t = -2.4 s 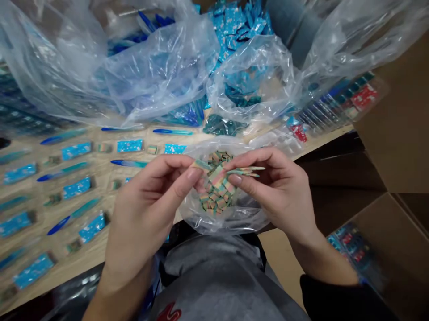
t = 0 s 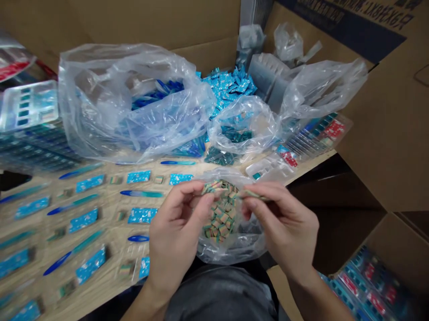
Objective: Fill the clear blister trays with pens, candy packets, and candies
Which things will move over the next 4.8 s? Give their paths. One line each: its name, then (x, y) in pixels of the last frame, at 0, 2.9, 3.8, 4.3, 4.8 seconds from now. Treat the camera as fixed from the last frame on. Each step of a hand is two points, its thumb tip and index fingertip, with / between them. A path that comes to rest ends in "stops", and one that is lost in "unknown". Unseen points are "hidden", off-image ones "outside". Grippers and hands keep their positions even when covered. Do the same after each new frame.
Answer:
stack of tan and green striped candies: (213, 189) outside (6, 222) (26, 231) (26, 231)
stack of tan and green striped candies: hidden hidden hidden (231, 208) (221, 206)
left hand: (212, 194)/(210, 187) outside unknown

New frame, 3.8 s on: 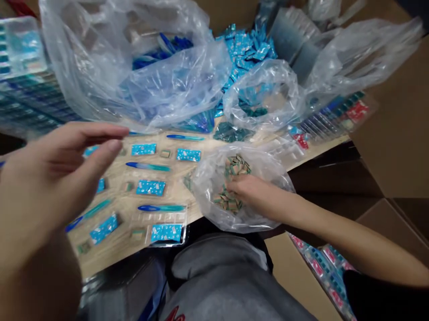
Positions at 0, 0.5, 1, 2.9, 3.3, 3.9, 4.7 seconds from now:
stack of tan and green striped candies: hidden (258, 181) (248, 179) (209, 162) (207, 168) (215, 175) (252, 188)
right hand: (237, 193)/(232, 200) (257, 188)/(260, 173) (253, 181)/(255, 173) (233, 184)/(229, 190) (226, 183)/(221, 187) (223, 189)/(220, 188) (264, 186)/(251, 182)

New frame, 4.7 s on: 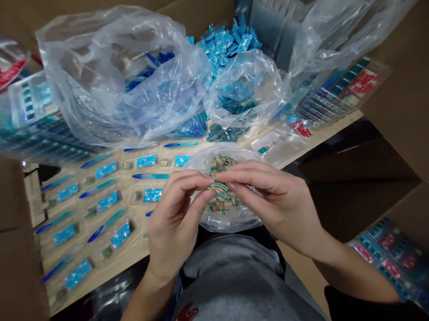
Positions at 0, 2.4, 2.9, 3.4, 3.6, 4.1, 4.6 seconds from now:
stack of tan and green striped candies: (219, 187) (54, 245) stops
left hand: (210, 190)/(214, 182) (45, 237)/(44, 245) (50, 238)/(36, 253) unknown

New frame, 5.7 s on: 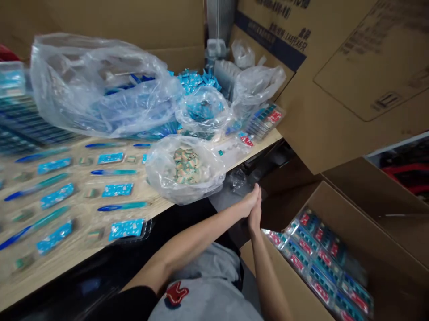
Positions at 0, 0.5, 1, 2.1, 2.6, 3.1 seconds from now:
clear plastic bag of striped candies: (186, 169) (186, 169) (186, 169) outside (216, 74) (216, 78)

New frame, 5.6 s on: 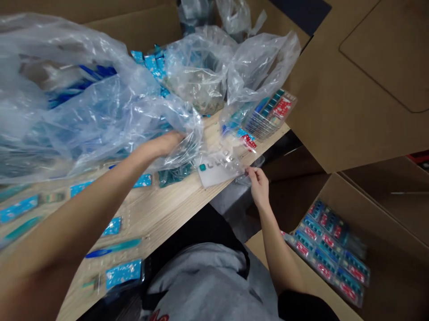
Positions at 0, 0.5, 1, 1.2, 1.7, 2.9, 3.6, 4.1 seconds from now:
clear plastic bag of dark teal candies: (176, 147) (172, 139) stops
empty clear blister tray: (229, 166) (229, 185) (179, 212) (173, 205) (176, 221) (172, 200) stops
handful of dark teal candies: hidden (139, 142) hidden hidden hidden (89, 261) (129, 238) (147, 239)
left hand: (193, 136)/(188, 137) (144, 120)/(150, 124) (106, 260)/(115, 261) (103, 281)/(110, 271) (153, 240)/(160, 249) (88, 247)/(95, 238) (126, 248)/(128, 217) (143, 236)/(148, 231)
right hand: (249, 167)/(247, 173) (245, 188)/(242, 191) (189, 206)/(193, 183) (189, 201)/(187, 181) (200, 218)/(205, 214) (181, 201)/(179, 188) (133, 219)/(125, 229) (132, 237)/(131, 225)

